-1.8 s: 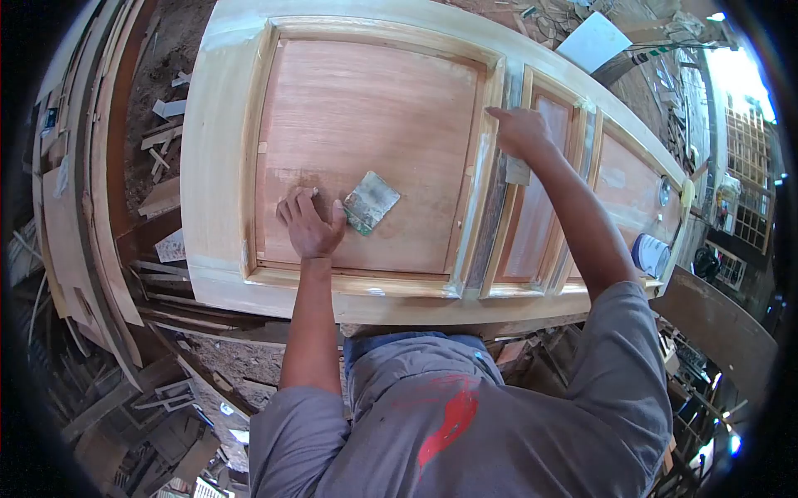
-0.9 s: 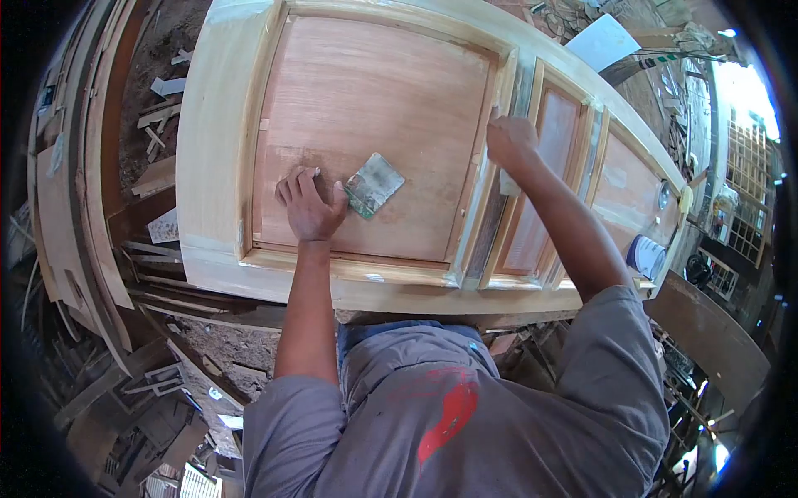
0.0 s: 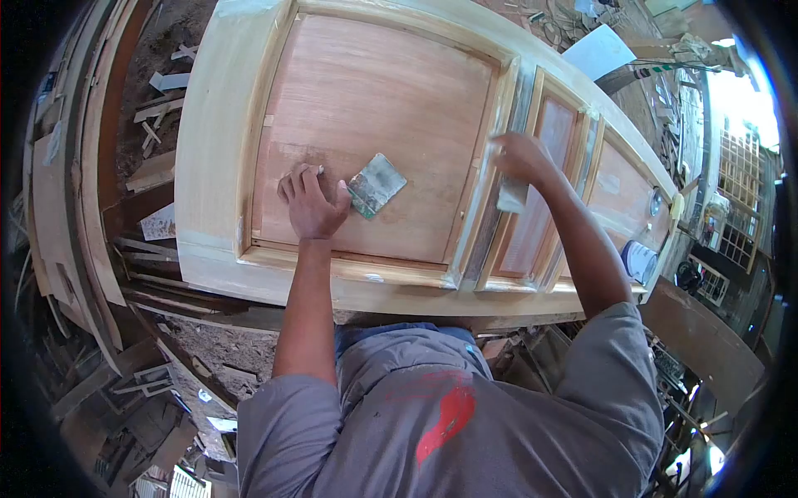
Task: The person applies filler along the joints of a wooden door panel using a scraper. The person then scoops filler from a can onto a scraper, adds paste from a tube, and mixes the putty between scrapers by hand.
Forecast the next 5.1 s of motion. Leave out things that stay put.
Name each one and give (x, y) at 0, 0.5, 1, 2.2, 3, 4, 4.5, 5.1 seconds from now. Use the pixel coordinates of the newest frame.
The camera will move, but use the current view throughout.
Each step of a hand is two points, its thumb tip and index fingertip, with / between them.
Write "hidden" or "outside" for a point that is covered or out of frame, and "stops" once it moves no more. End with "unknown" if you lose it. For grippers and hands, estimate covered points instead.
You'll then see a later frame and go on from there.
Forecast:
wide scraper with green handle: (375, 186) (375, 186) (375, 186) (375, 186) (372, 193) (525, 352) (563, 331) (596, 327)
narrow scraper with dark green handle: (512, 192) (500, 160) (503, 144) (461, 329) (518, 331) (576, 369) (588, 380) (646, 323)
left hand: (340, 183)/(319, 170) (342, 182)/(320, 169) (342, 183)/(319, 170) (321, 181)/(316, 181) (382, 227)/(354, 210) (538, 364)/(535, 357) (576, 344)/(578, 337) (611, 334)/(609, 326)
right hand: (503, 155)/(495, 124) (498, 130)/(497, 113) (501, 111)/(501, 102) (464, 301)/(465, 292) (532, 309)/(523, 304) (593, 356)/(584, 353) (603, 377)/(597, 371) (653, 324)/(651, 317)

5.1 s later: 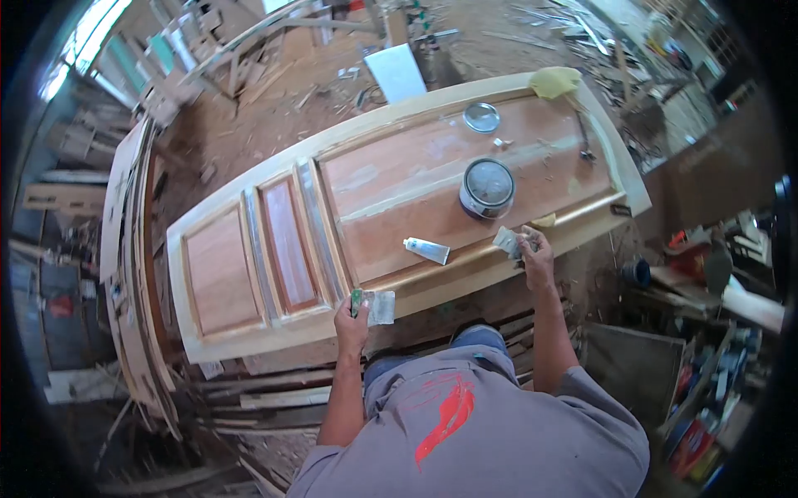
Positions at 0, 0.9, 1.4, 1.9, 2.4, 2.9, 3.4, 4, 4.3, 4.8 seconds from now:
wide scraper with green handle: (375, 306) (405, 259) (402, 257) (415, 236) (448, 209) (475, 186) (474, 180) (467, 165) (465, 160) (477, 171)
narrow scraper with dark green handle: (511, 244) (490, 185) (487, 183) (486, 181) (509, 169) (509, 157) (506, 153) (516, 161) (501, 168) (498, 157)
left hand: (365, 303)/(362, 296) (399, 259)/(395, 260) (392, 256)/(389, 254) (407, 235)/(404, 233) (440, 204)/(442, 200) (465, 177)/(469, 173) (463, 169)/(471, 166) (456, 154)/(459, 150) (459, 159)/(459, 154) (481, 185)/(489, 167)
right hand: (521, 235)/(523, 229) (492, 176)/(488, 169) (490, 172)/(488, 168) (486, 182)/(486, 178) (514, 180)/(510, 176) (520, 174)/(516, 164) (505, 178)/(500, 165) (521, 179)/(518, 169) (508, 178)/(505, 175) (506, 168)/(502, 164)

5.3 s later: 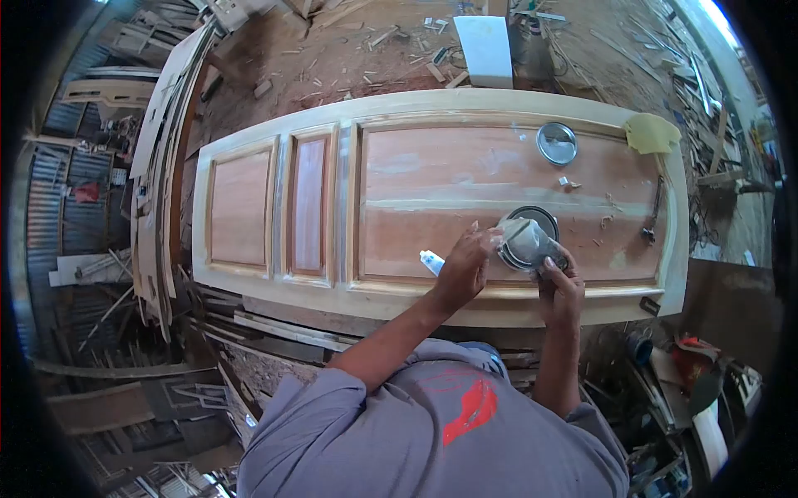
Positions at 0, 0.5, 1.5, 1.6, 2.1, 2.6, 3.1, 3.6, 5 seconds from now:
wide scraper with green handle: (509, 235) (472, 254) (423, 259) (418, 259) (417, 245) (411, 252) (378, 252) (361, 274) (341, 316)
narrow scraper with dark green handle: (536, 247) (512, 253) (540, 246) (552, 253) (570, 260) (562, 258) (558, 263) stops
white and blue paste tube: (434, 263) (434, 263) (434, 263) (434, 263) (434, 263) (434, 263) (433, 264) (449, 270) (445, 294)
left hand: (489, 254)/(501, 241) (453, 249)/(468, 237) (405, 258)/(412, 240) (401, 258)/(408, 238) (398, 247)/(402, 228) (393, 254)/(396, 238) (364, 258)/(366, 244) (345, 275)/(351, 262) (324, 307)/(335, 295)
right hand: (549, 263)/(550, 244) (513, 271)/(506, 260) (548, 259)/(550, 248) (558, 264)/(559, 253) (577, 270)/(577, 263) (563, 264)/(571, 259) (434, 274)/(438, 254) (430, 265)/(433, 265) (393, 327)/(399, 309)

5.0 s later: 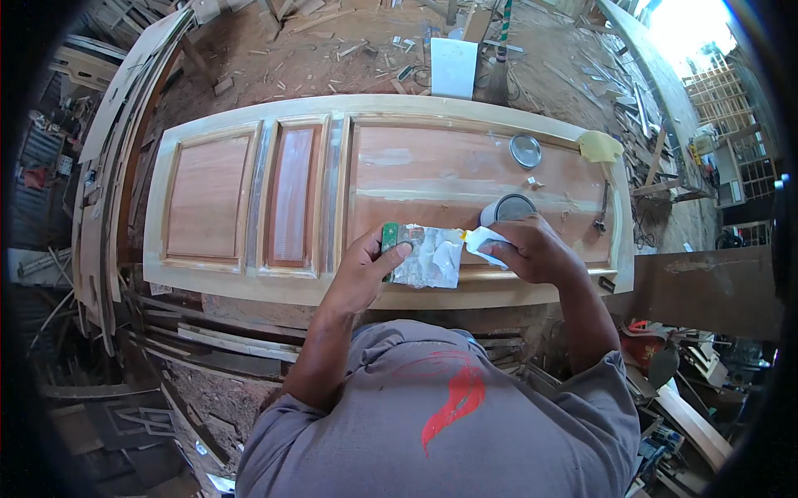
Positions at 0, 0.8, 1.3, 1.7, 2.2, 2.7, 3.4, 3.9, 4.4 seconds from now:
wide scraper with green handle: (423, 255) (437, 238) (438, 237) (421, 227) (435, 211) (443, 207) (415, 201) (421, 217) (395, 226)
narrow scraper with dark green handle: (530, 248) (530, 248) (530, 248) (530, 248) (530, 248) (540, 242) (475, 214) (456, 210) (456, 204)
white and blue paste tube: (487, 245) (495, 228) (484, 230) (458, 240) (452, 247) stops
left hand: (407, 246)/(413, 236) (423, 232)/(427, 220) (423, 228)/(428, 216) (404, 219)/(406, 207) (424, 201)/(428, 192) (432, 191)/(443, 183) (410, 213)/(399, 201) (411, 234)/(422, 212) (396, 226)/(397, 209)
right hand: (488, 251)/(487, 237) (500, 231)/(500, 223) (496, 238)/(496, 226) (455, 241)/(464, 232) (527, 256)/(527, 256) (539, 249)/(546, 248) (490, 221)/(482, 216) (474, 213)/(461, 203) (478, 212)/(467, 194)

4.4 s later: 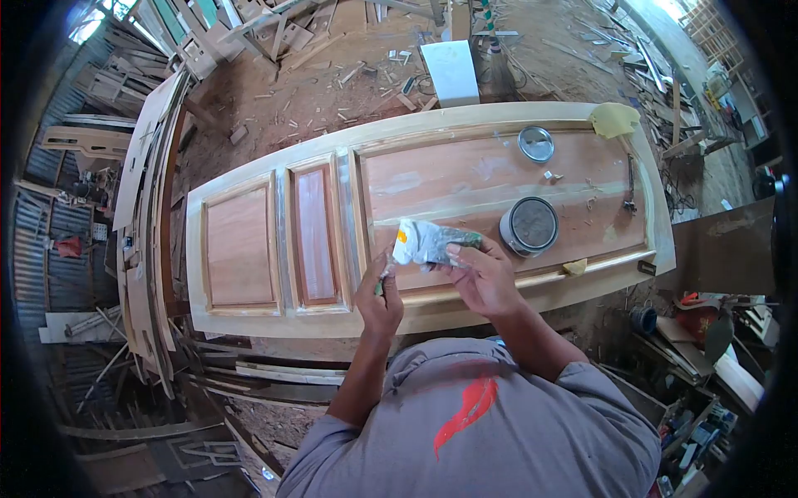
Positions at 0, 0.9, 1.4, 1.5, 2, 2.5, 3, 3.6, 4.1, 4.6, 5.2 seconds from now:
wide scraper with green handle: (387, 270) (389, 274) (375, 269) (385, 268) (385, 269) (392, 257) (423, 263) (418, 257) (397, 257) (410, 271) (403, 269)
narrow scraper with dark green handle: (435, 243) (463, 223) (442, 244) (442, 247) (436, 256) (456, 254) (456, 253) (468, 247) (476, 241) (464, 242) (462, 256)
left hand: (387, 270)/(386, 253) (371, 271)/(380, 251) (358, 260)/(364, 248) (366, 259)/(372, 247) (360, 259)/(370, 248) (386, 272)/(382, 263) (414, 283)/(422, 274) (404, 262)/(404, 248) (378, 260)/(382, 243) (388, 260)/(400, 244) (385, 253)/(395, 241)
right hand: (455, 249)/(441, 233) (476, 240)/(462, 225) (460, 252)/(445, 238) (452, 260)/(434, 242) (469, 269)/(435, 263) (469, 257)/(458, 255) (474, 247)/(456, 245) (479, 256)/(461, 241) (491, 258)/(478, 240) (487, 246)/(468, 232) (481, 260)/(463, 250)

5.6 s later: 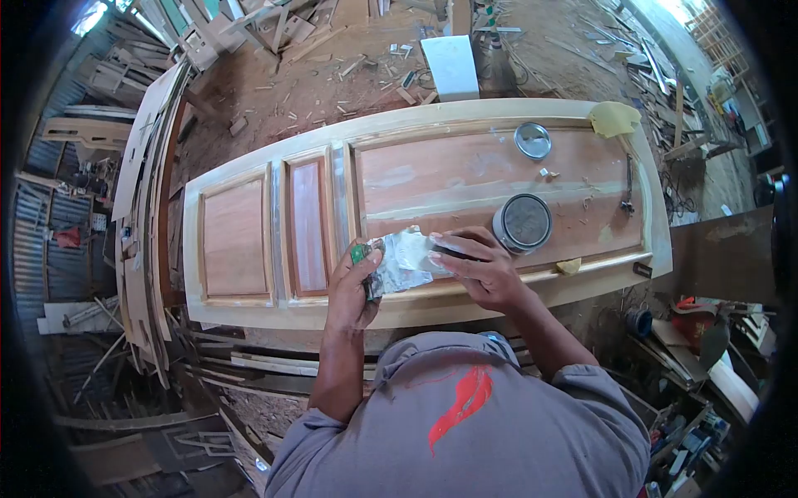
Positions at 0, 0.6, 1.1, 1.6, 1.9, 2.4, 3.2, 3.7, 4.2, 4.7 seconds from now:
wide scraper with green handle: (395, 261) (395, 263) (385, 258) (377, 255) (406, 253) (391, 253) (381, 262) (384, 254) (404, 256) (395, 253)
narrow scraper with dark green handle: (443, 250) (438, 253) (435, 248) (449, 242) (445, 240) (434, 240) (432, 239) (448, 231) (443, 246) (440, 234)
left hand: (375, 252)/(377, 242) (392, 268)/(395, 251) (370, 257)/(375, 239) (374, 266)/(375, 248) (395, 266)/(410, 251) (371, 245)/(380, 231) (384, 260)/(385, 241) (364, 250)/(370, 235) (397, 260)/(406, 244) (377, 251)/(384, 234)
right hand: (455, 267)/(434, 256) (453, 257)/(439, 244) (456, 264)/(431, 249) (466, 248)/(453, 237) (460, 241)/(445, 231) (454, 256)/(430, 242) (455, 251)/(441, 231) (472, 247)/(453, 229) (463, 248)/(447, 237) (467, 254)/(448, 238)

